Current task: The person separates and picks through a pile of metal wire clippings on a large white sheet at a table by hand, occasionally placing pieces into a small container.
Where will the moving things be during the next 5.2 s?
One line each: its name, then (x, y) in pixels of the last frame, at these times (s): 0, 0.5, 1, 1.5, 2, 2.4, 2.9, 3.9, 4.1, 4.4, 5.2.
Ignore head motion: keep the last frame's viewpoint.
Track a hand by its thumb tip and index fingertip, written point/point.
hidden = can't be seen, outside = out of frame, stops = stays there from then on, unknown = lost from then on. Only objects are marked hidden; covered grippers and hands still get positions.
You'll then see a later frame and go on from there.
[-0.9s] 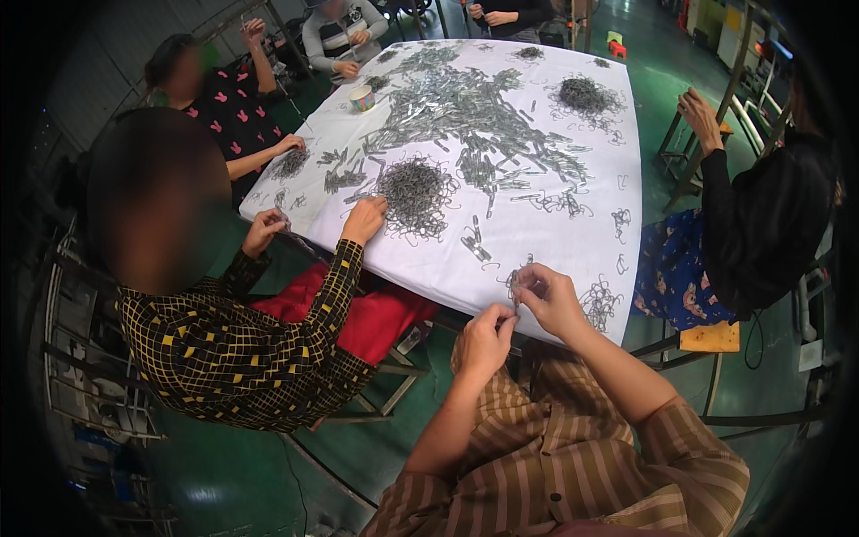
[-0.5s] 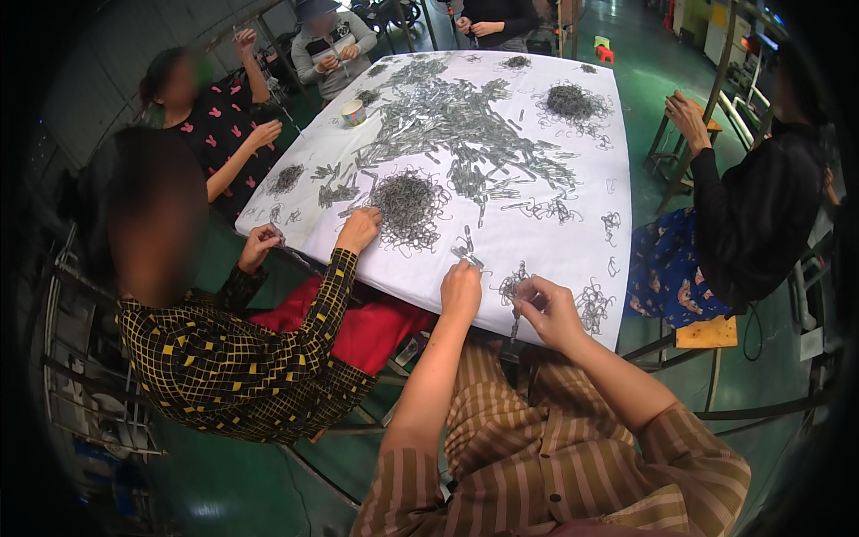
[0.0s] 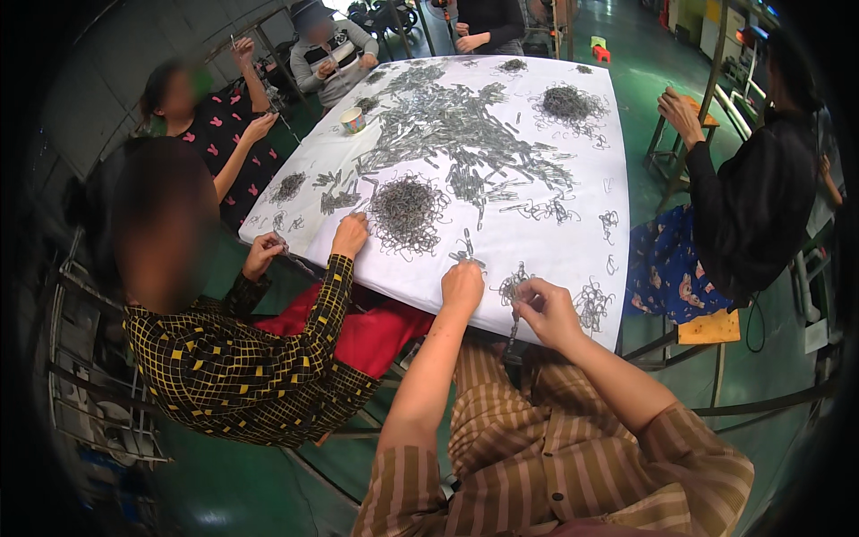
chain of metal links and wire hooks: (513, 341) (513, 344) (512, 341) (506, 345) (510, 343) (519, 347) (515, 342) (533, 333) (533, 335) stops
flat metal link: hidden hidden hidden (468, 250) (473, 253) (501, 279) (509, 282) hidden hidden hidden hidden
small wire hook: hidden (480, 267) (502, 289) (501, 316) (501, 320) hidden hidden hidden hidden hidden hidden
left hand: (473, 273)/(473, 276) (474, 274)/(474, 277) (499, 292)/(496, 295) (493, 324)/(491, 324) (495, 325)/(492, 326) (511, 319)/(505, 318) (512, 322)/(506, 320) (460, 272)/(461, 261) (455, 257)/(456, 237) (457, 268)/(458, 266) (489, 281)/(486, 281)
right hand: (518, 303)/(518, 296) (517, 309)/(519, 301) (512, 314)/(516, 308) (473, 265)/(478, 258) (481, 266)/(485, 258) (504, 298)/(507, 294) (510, 298)/(513, 294) (522, 303)/(527, 299) (521, 306)/(525, 300) (519, 309)/(524, 303) (522, 311)/(527, 307)

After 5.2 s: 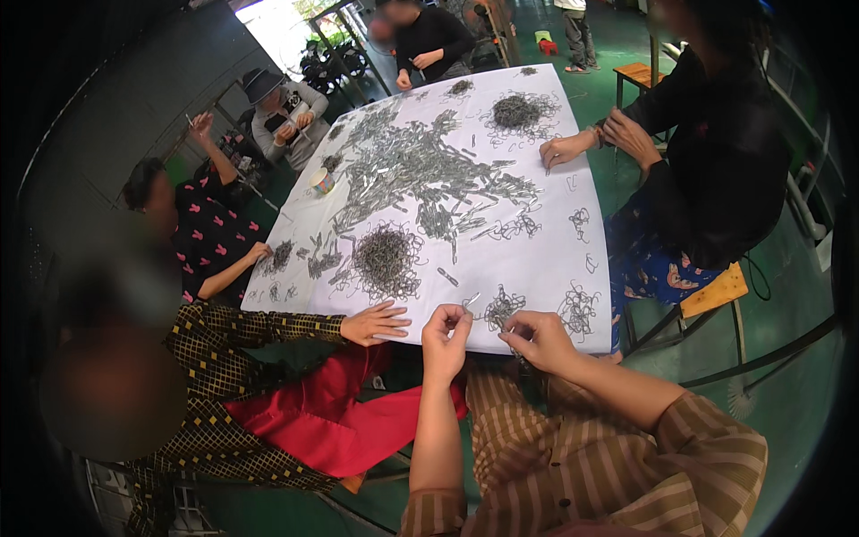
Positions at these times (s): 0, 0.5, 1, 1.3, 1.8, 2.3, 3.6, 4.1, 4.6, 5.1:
chain of metal links and wire hooks: (521, 362) (507, 363) (490, 372) (489, 367) (494, 346) (508, 344) hidden (514, 362) (514, 361) (517, 373)
flat metal link: (471, 301) (471, 301) (459, 309) (463, 308) (476, 296) (498, 296) hidden hidden hidden hidden
small wire hook: (472, 315) (483, 327) (472, 347) (475, 336) hidden hidden hidden hidden hidden hidden
small wire hook: hidden hidden hidden hidden hidden hidden (444, 302) (444, 307) (448, 309) (482, 314)
left hand: (468, 315)/(465, 316) (478, 332)/(476, 331) (471, 358)/(469, 357) (475, 351)/(473, 349) (486, 341)/(482, 332) (458, 296)/(450, 282) (438, 308)/(436, 309) (437, 315)/(437, 314) (447, 311)/(448, 312) (478, 322)/(477, 320)
right hand: (505, 336)/(509, 331) (498, 347)/(500, 340) (472, 303)/(468, 300) (461, 309)/(467, 306) (480, 310)/(486, 306) (494, 321)/(500, 314) unknown

